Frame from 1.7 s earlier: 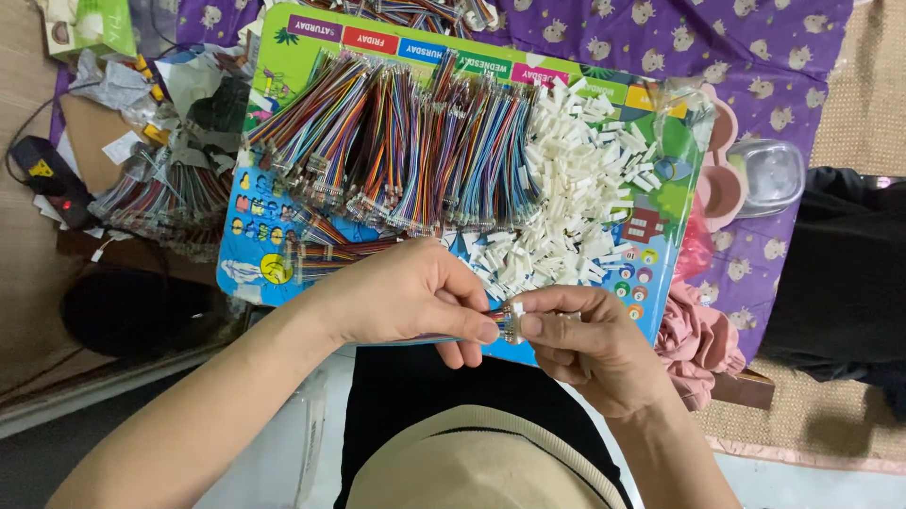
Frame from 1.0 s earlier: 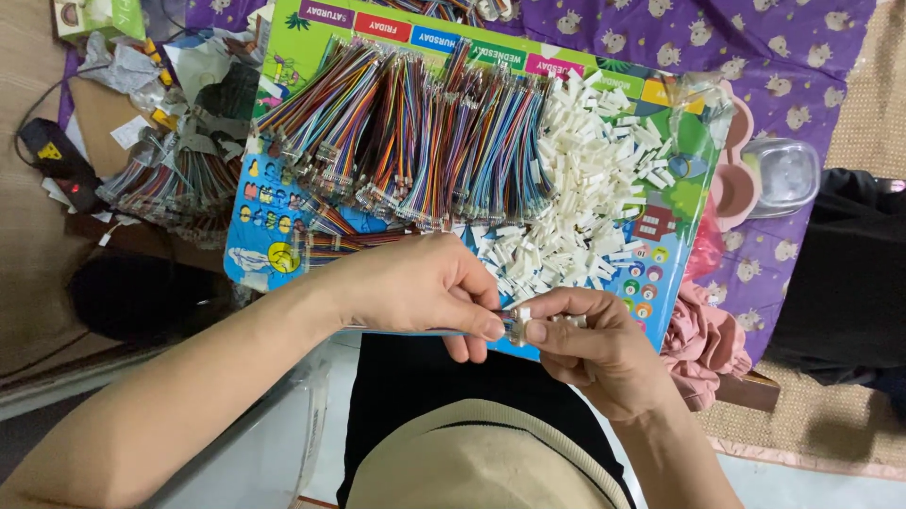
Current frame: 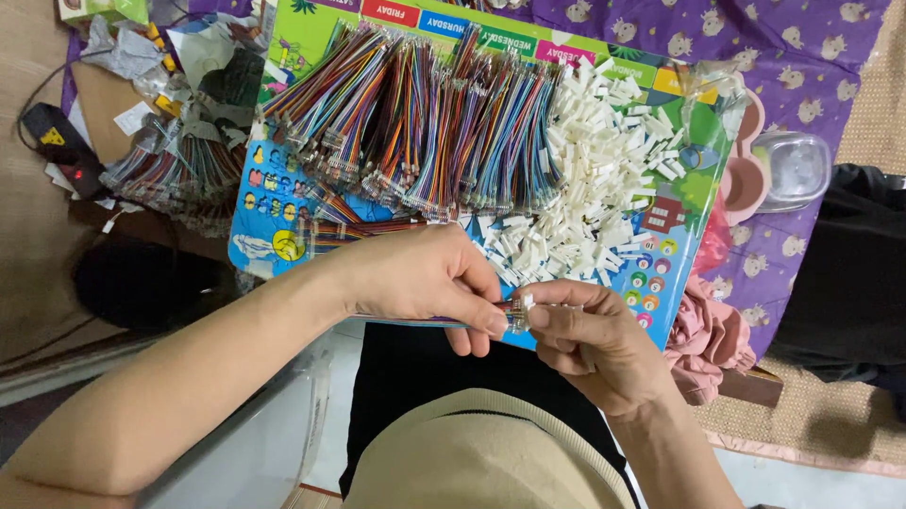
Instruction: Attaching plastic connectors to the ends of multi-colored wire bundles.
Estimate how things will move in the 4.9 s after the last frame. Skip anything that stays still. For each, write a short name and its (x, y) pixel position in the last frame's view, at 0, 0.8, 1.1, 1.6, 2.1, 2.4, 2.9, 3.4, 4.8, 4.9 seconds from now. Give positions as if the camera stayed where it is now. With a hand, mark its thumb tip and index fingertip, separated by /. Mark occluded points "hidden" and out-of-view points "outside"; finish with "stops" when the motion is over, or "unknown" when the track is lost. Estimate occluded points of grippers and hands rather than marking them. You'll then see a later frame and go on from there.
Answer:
multi-colored wire strip: (425, 321) (423, 327) (423, 327) (420, 330) (418, 327) (418, 326) (419, 326) (426, 342) (484, 286) (486, 289)
small white plastic connector: (528, 304) (523, 315) (523, 319) (519, 319) (516, 314) (515, 313) (510, 310) (513, 297) (513, 279) (511, 283)
left hand: (506, 332)/(487, 346) (499, 338)/(489, 352) (497, 340)/(490, 353) (499, 338)/(486, 353) (495, 335)/(476, 348) (493, 335)/(475, 345) (494, 330)/(474, 342) (503, 313)/(483, 337) (496, 301)/(485, 326) (489, 297)/(479, 323)
right hand: (535, 320)/(524, 300) (531, 330)/(519, 311) (531, 335)/(520, 313) (529, 333)/(517, 311) (525, 330)/(517, 315) (520, 327)/(515, 312) (512, 324)/(515, 318) (518, 307)/(518, 308) (514, 293)/(515, 292) (514, 295)/(516, 292)

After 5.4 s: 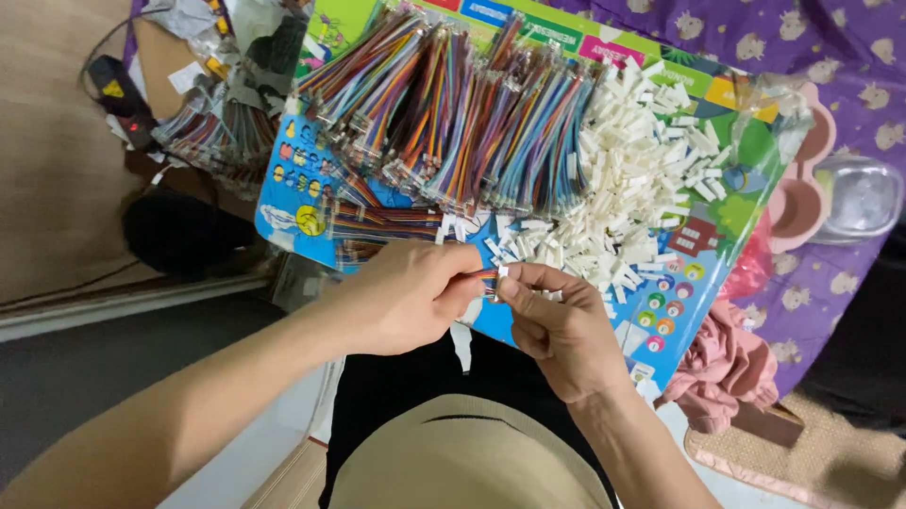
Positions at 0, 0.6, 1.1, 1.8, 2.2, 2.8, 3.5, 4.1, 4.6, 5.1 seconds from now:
multi-colored wire strip: (478, 280) (429, 261) (408, 234) hidden hidden hidden hidden hidden hidden hidden
small white plastic connector: (503, 274) (459, 248) (447, 233) hidden hidden hidden hidden hidden hidden hidden
small bunch of wires with white connectors: (389, 226) (389, 226) (389, 226) (409, 233) (382, 244) outside outside stops
large pile of multi-colored wires: (453, 116) (453, 116) (453, 116) (453, 116) (453, 116) (453, 116) (474, 136) (461, 113) (479, 133) (467, 119)
left hand: (470, 285)/(454, 301) (422, 279)/(424, 294) (408, 249)/(410, 258) (411, 257)/(413, 228) (394, 274)/(395, 248) outside (408, 122)/(380, 101) (455, 94)/(444, 71) (448, 121)/(452, 82) (398, 145)/(408, 117)
right hand: (504, 288)/(503, 287) (469, 257)/(464, 271) (481, 246)/(463, 253) (511, 301)/(497, 319) (528, 285)/(512, 305) unknown

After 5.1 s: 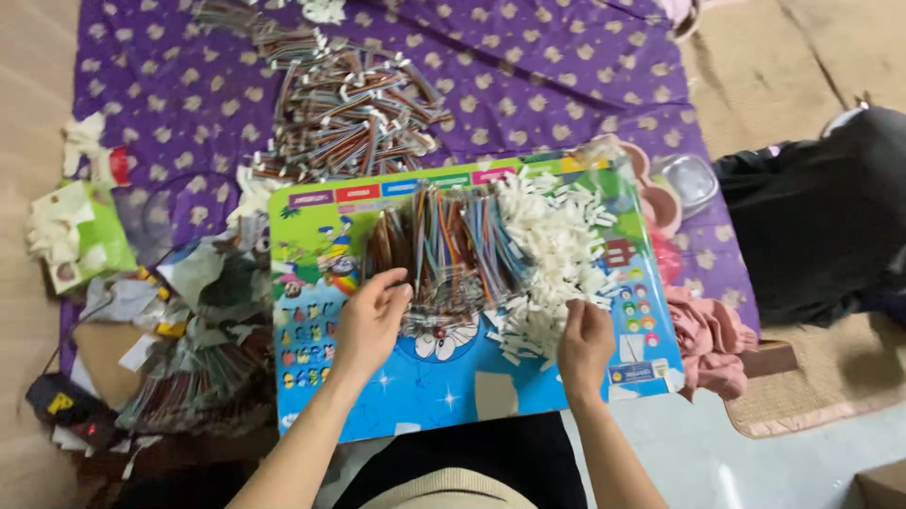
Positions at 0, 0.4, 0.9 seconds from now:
left hand: (407, 293)/(401, 272) (356, 299)/(347, 283) (296, 339)/(273, 343)
right hand: (579, 306)/(568, 308) (645, 323)/(653, 317) (672, 343)/(671, 370)

